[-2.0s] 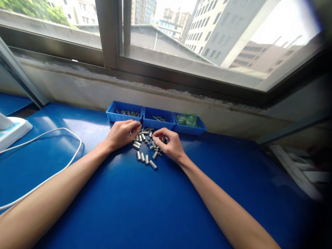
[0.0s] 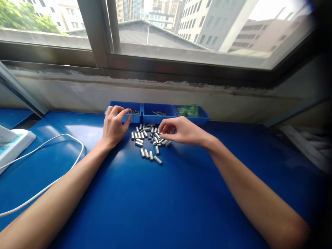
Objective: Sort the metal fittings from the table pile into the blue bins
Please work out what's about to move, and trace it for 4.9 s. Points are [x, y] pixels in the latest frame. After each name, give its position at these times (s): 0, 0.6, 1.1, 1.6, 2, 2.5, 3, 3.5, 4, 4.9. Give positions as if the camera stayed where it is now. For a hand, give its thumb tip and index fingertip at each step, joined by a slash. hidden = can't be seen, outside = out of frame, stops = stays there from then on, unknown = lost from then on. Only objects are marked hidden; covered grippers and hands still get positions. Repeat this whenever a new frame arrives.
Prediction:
small metal fitting: hidden hidden [158, 136] [154, 126] [150, 127] [133, 113] hidden hidden hidden hidden
small metal fitting: hidden hidden hidden hidden hidden hidden hidden [148, 134] [154, 125] [128, 112]
left hand: [132, 115]/[133, 110] [142, 125]/[147, 123] [143, 126]/[148, 123] [148, 129]/[149, 122] [149, 134]/[150, 129] [135, 116]/[134, 118] [136, 116]/[135, 117] [139, 119]/[140, 119] [145, 127]/[147, 123] [129, 113]/[129, 113]
right hand: [162, 136]/[161, 134] [166, 143]/[162, 145] [158, 137]/[159, 137] [153, 125]/[156, 130] [150, 125]/[150, 128] [154, 135]/[151, 135] [152, 140]/[150, 143] [151, 137]/[147, 136] [156, 125]/[158, 121] [156, 138]/[153, 136]

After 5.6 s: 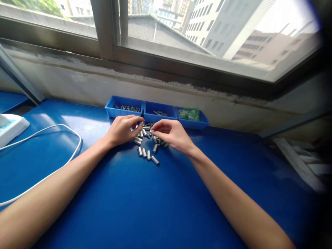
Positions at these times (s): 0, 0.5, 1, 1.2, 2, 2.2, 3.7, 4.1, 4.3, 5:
small metal fitting: [151, 131] [154, 124] [148, 120] [133, 108] hidden hidden hidden hidden hidden hidden
small metal fitting: hidden hidden hidden hidden hidden hidden [153, 126] [139, 111] [126, 104] hidden
left hand: [142, 124]/[144, 122] [150, 129]/[151, 121] [147, 124]/[146, 122] [134, 110]/[133, 110] [142, 119]/[141, 120] [143, 120]/[142, 122] [153, 128]/[151, 126] [140, 112]/[139, 114] [128, 104]/[128, 105] [149, 126]/[153, 120]
right hand: [153, 133]/[152, 131] [156, 124]/[159, 121] [153, 125]/[154, 121] [152, 132]/[151, 131] [150, 140]/[148, 142] [151, 139]/[145, 138] [154, 123]/[157, 120] [152, 130]/[152, 127] [152, 138]/[150, 137] [157, 121]/[165, 121]

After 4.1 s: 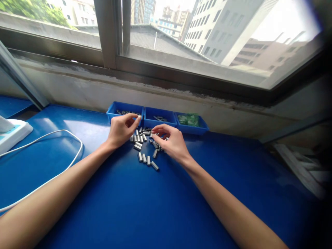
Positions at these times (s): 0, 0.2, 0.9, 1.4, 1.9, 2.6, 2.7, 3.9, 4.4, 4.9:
small metal fitting: [140, 117] [127, 110] hidden hidden hidden hidden hidden hidden hidden hidden
small metal fitting: hidden hidden [153, 128] [153, 131] [137, 114] hidden hidden hidden hidden hidden
small metal fitting: hidden hidden hidden hidden hidden hidden [141, 132] [150, 130] [132, 111] hidden
left hand: [141, 118]/[139, 119] [129, 110]/[128, 111] [149, 132]/[153, 126] [152, 133]/[153, 130] [136, 117]/[135, 115] [137, 122]/[138, 120] [137, 122]/[138, 121] [149, 132]/[151, 130] [134, 114]/[134, 108] [146, 136]/[148, 131]
right hand: [152, 136]/[151, 132] [152, 143]/[150, 142] [157, 127]/[165, 127] [155, 129]/[165, 128] [156, 128]/[160, 127] [145, 134]/[141, 137] [146, 134]/[144, 138] [151, 132]/[154, 125] [160, 132]/[156, 129] [165, 141]/[162, 139]

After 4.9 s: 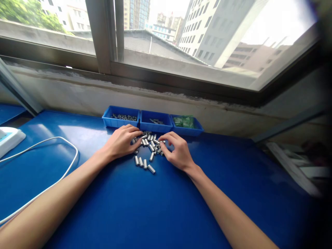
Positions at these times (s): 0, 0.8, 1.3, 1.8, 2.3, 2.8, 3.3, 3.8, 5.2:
small metal fitting: hidden [158, 145] [158, 139] [141, 129] [131, 117] hidden hidden hidden hidden
small metal fitting: hidden hidden hidden hidden hidden hidden [162, 138] [155, 143] hidden
left hand: [143, 139]/[145, 134] [145, 151]/[156, 137] [151, 147]/[154, 139] [142, 130]/[139, 129] [134, 116]/[130, 117] [142, 132]/[143, 132] [144, 138]/[148, 134] [154, 146]/[154, 143] [142, 131]/[136, 138]
right hand: [161, 144]/[158, 141] [160, 147]/[157, 147] [158, 141]/[161, 137] [162, 139]/[162, 138] [156, 150]/[153, 149] [154, 149]/[149, 145] [162, 140]/[162, 136] [157, 145]/[159, 142] [155, 148]/[152, 147]

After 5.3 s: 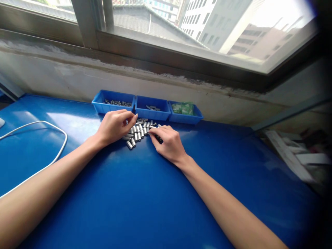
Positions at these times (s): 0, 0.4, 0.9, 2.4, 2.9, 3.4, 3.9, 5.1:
small metal fitting: hidden hidden hidden hidden hidden [152, 133] [151, 133] [148, 127]
left hand: [137, 117]/[131, 125] [140, 122]/[140, 124] [149, 131]/[152, 126] [132, 114]/[133, 114] [132, 115]/[133, 116] [133, 116]/[134, 118] [137, 123]/[139, 124] [145, 126]/[147, 125]
right hand: [152, 135]/[148, 134] [158, 125]/[159, 122] [154, 125]/[160, 117] [158, 131]/[153, 131] [155, 132]/[150, 130] [158, 130]/[152, 130] [154, 136]/[150, 131] [152, 129]/[160, 127]

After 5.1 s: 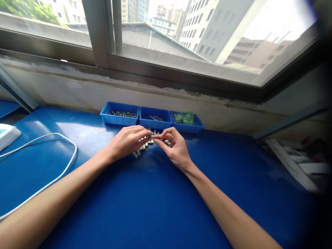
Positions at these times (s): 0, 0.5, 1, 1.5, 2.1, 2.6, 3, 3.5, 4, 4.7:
small metal fitting: [152, 137] [124, 111] hidden hidden hidden hidden hidden hidden hidden hidden
small metal fitting: hidden hidden [157, 136] [156, 136] [153, 137] [126, 113] hidden hidden hidden hidden
left hand: [150, 137]/[151, 135] [125, 113]/[127, 107] [141, 129]/[146, 128] [149, 140]/[155, 132] [152, 142]/[152, 141] [129, 113]/[127, 116] [141, 128]/[142, 126] [146, 137]/[149, 134] [154, 141]/[157, 135] [145, 134]/[145, 133]
right hand: [156, 139]/[163, 137] [158, 142]/[154, 139] [160, 137]/[158, 135] [158, 137]/[163, 132] [154, 139]/[158, 136] [165, 136]/[163, 133] [161, 141]/[154, 135] [163, 137]/[161, 136] [160, 133]/[168, 133] [159, 137]/[158, 134]

